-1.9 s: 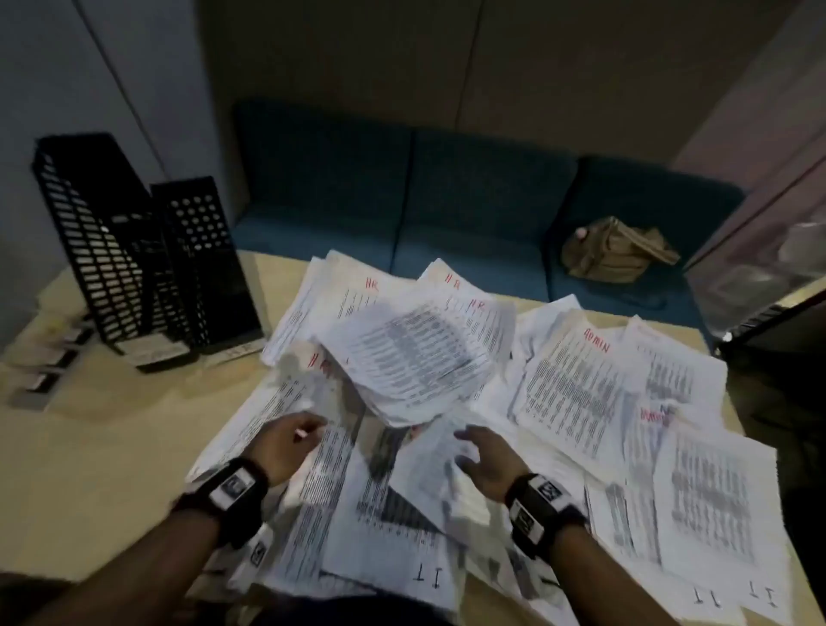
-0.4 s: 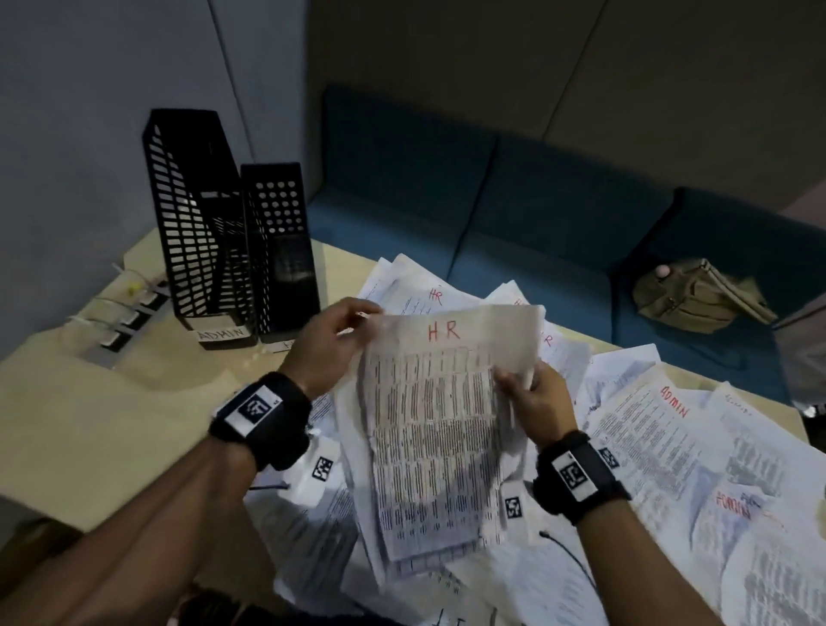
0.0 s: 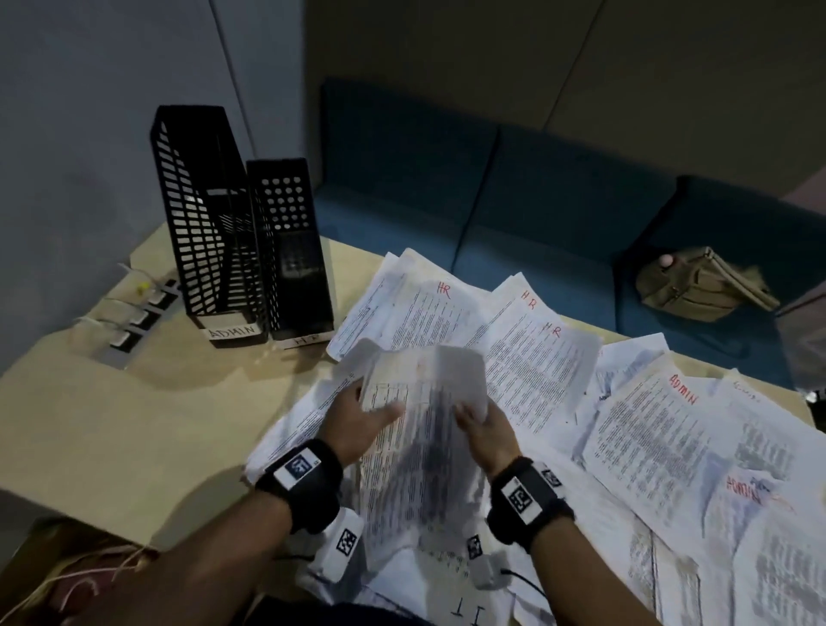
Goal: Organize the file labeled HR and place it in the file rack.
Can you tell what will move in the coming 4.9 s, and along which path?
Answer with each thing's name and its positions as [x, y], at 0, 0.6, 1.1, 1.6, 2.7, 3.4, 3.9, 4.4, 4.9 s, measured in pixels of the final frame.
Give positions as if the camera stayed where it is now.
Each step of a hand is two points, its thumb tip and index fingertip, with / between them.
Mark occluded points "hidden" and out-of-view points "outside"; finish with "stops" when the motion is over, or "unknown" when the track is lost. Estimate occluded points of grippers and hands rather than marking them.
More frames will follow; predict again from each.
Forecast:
thick stack of HR papers: [416, 445] [314, 464] [309, 468] [310, 467] [299, 481] [304, 479] [302, 475] [301, 491] [301, 487]
faintly printed sheet with small HR label: hidden [491, 497] [486, 504] [480, 553] [465, 475] [438, 504] [574, 484] [441, 498] [442, 439]
printed sheet labeled IT: [445, 587] [445, 587] [445, 587] [445, 587] [424, 571] [416, 597] [545, 580] hidden hidden
left hand: [408, 402]/[397, 385] [275, 418]/[279, 407] [276, 428]/[276, 416] [276, 428]/[277, 416] [275, 433]/[271, 431] stops
right hand: [452, 400]/[456, 392] [504, 493]/[542, 448] [507, 486]/[536, 447] [500, 504]/[529, 460] [527, 436]/[523, 437] [491, 460]/[488, 450] [630, 450]/[630, 440] [486, 469]/[488, 470] [501, 430]/[511, 413]

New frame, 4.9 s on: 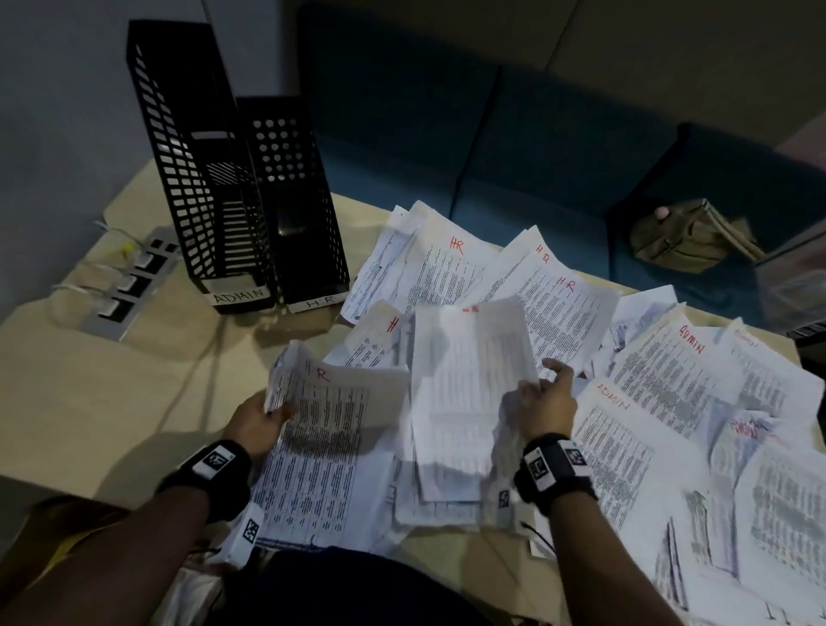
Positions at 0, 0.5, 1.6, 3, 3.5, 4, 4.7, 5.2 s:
thick stack of HR papers: [325, 452] [330, 442] [329, 436] [315, 417] [364, 430] [365, 460] [367, 469] [367, 472]
faintly printed sheet with small HR label: [470, 398] [451, 448] [458, 438] [371, 407] [368, 426] [369, 460] [370, 469] [370, 472]
printed sheets with bold overwritten HR label: [432, 510] [432, 510] [432, 510] [432, 510] [432, 510] [463, 369] [484, 348] [505, 375]
left hand: [295, 400]/[289, 401] [297, 401]/[288, 397] [292, 396]/[286, 389] [319, 357]/[327, 378] [342, 361]/[351, 308] [329, 401]/[334, 384] [317, 411]/[318, 406] [314, 412]/[317, 397]
right hand: [530, 386]/[539, 370] [497, 433]/[504, 423] [489, 428]/[528, 404] [424, 386]/[433, 383] [409, 345]/[412, 310] [470, 350]/[495, 339] [535, 347]/[534, 354] [558, 382]/[567, 372]

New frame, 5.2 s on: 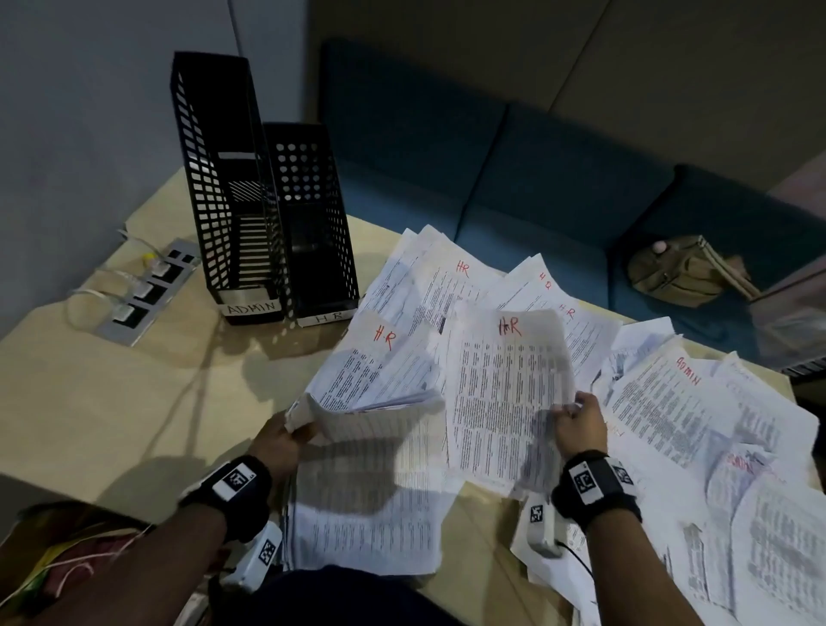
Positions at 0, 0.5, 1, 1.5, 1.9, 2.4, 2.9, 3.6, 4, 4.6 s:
thick stack of HR papers: [368, 488] [367, 474] [345, 439] [377, 448] [383, 469] [380, 473] [369, 474] [363, 464] [365, 458] [381, 466]
faintly printed sheet with small HR label: [370, 488] [370, 474] [345, 432] hidden hidden hidden hidden hidden hidden hidden
printed sheets with bold overwritten HR label: [506, 398] [500, 407] [467, 376] [388, 429] [390, 458] [385, 461] [374, 466] [365, 456] [373, 453] hidden
HR sheets with faint top page: hidden hidden hidden hidden [430, 345] [441, 368] [422, 359] [430, 344] [544, 292] [405, 423]
left hand: [318, 424]/[322, 410] [316, 417]/[320, 405] [313, 381]/[317, 378] [344, 397]/[343, 386] [365, 392]/[377, 353] [338, 404]/[343, 392] [325, 408]/[319, 392] [308, 398]/[306, 379] [321, 415]/[311, 395] [347, 425]/[343, 405]
right hand: [559, 406]/[567, 397] [532, 417]/[544, 408] [511, 386]/[522, 374] [434, 416]/[471, 390] [442, 387]/[429, 366] [478, 396]/[487, 409] [458, 431]/[458, 417] [466, 370]/[470, 367] [599, 297]/[590, 304] [449, 408]/[461, 390]

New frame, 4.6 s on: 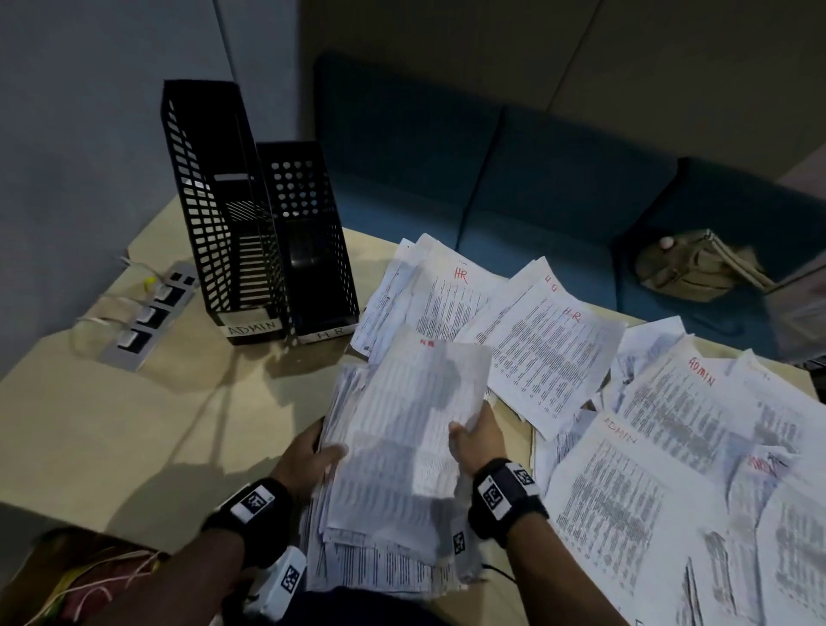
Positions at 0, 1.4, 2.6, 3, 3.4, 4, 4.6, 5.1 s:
thick stack of HR papers: [387, 484] [390, 480] [404, 476] [408, 511] [396, 483] [368, 473] [340, 470] [321, 479]
HR sheets with faint top page: [410, 439] [403, 477] [407, 476] [412, 511] [401, 482] [372, 472] [343, 469] [324, 478]
fanned printed sheets labeled HR: [549, 348] [549, 348] [549, 348] [549, 342] [542, 335] [514, 344] [514, 325] [426, 396]
left hand: [352, 443]/[347, 423] [359, 450]/[351, 424] [369, 406]/[380, 375] [388, 449]/[403, 433] [356, 430]/[352, 414] [304, 436]/[309, 421] [279, 438]/[278, 437] [286, 416]/[272, 414]
right hand: [455, 421]/[466, 402] [466, 440]/[462, 433] [457, 370]/[466, 345] [524, 395]/[547, 397] [539, 403]/[555, 400] [539, 404]/[549, 398] [549, 372]/[551, 377] [500, 396]/[497, 379]

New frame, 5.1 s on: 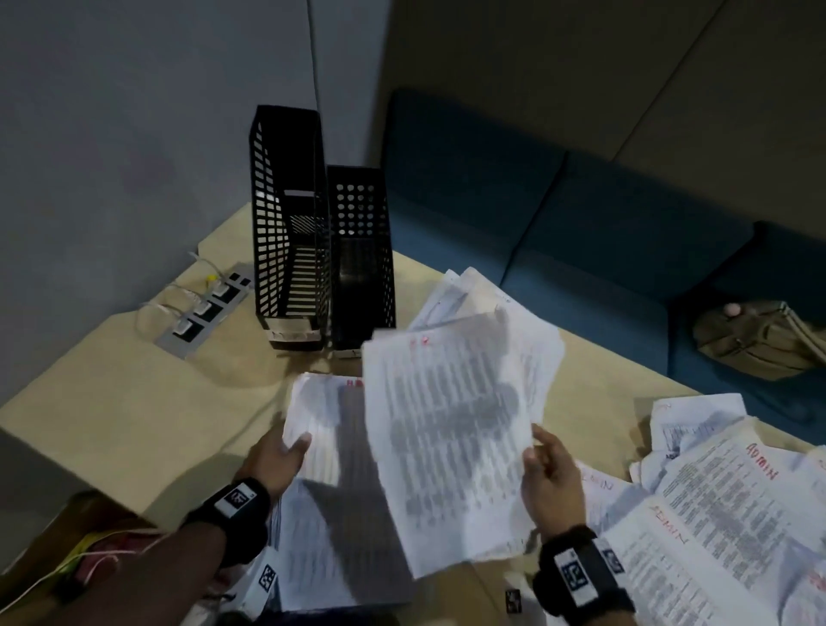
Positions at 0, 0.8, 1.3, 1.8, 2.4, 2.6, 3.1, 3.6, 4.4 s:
thick stack of HR papers: [333, 497] [365, 503] [369, 492] [367, 506] [375, 501] [375, 502] [375, 501] [375, 498] [373, 528]
fanned printed sheets labeled HR: [452, 439] [374, 491] [377, 485] [370, 495] [374, 489] [375, 491] [376, 492] [375, 491] hidden
densely printed sheets labeled HR: [523, 336] [523, 336] [523, 336] [523, 336] [487, 355] [489, 358] [493, 360] [475, 376] [369, 441]
left hand: [310, 427]/[297, 422] [342, 446]/[338, 422] [346, 391]/[355, 367] [353, 405]/[349, 383] [331, 437]/[329, 411] [330, 438]/[327, 409] [336, 433]/[333, 413] [335, 423]/[329, 416] [342, 450]/[338, 420]
right hand: [528, 448]/[526, 429] [434, 472]/[445, 435] [420, 407]/[428, 391] [365, 407]/[371, 377] [521, 437]/[544, 417] [529, 430]/[535, 430] [549, 403]/[555, 402] [526, 451]/[520, 451] [455, 433]/[472, 419]

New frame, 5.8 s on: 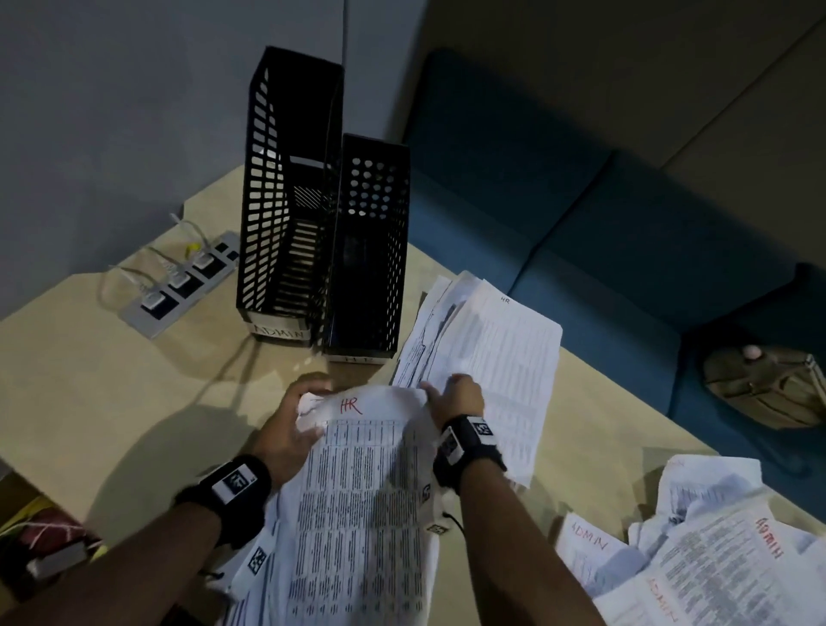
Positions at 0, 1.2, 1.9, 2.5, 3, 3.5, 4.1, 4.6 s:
thick stack of HR papers: [355, 516] [353, 516] [357, 517] [363, 512] [364, 512] [331, 563] [371, 537] [388, 536]
densely printed sheets labeled HR: [361, 510] [360, 515] [344, 618] [355, 620] [348, 624] hidden hidden hidden
pale sheets with faint tables: [501, 374] [568, 403] [372, 463] [377, 466] [376, 471] hidden hidden hidden
creased printed sheets labeled HR: hidden hidden [508, 378] [497, 363] [522, 329] [411, 460] [390, 523] [397, 530]
left hand: [324, 427]/[330, 387] [333, 421]/[328, 402] [333, 450]/[321, 393] [340, 469]/[329, 392] [331, 401]/[332, 400] [330, 389]/[340, 408] [357, 454]/[359, 396] [362, 439]/[375, 407]
right hand: [421, 382]/[449, 383] [599, 452]/[596, 447] [480, 453]/[503, 425] [500, 424]/[514, 446] [540, 412]/[551, 400] [454, 547]/[460, 509] [374, 423]/[401, 362] [418, 427]/[430, 407]

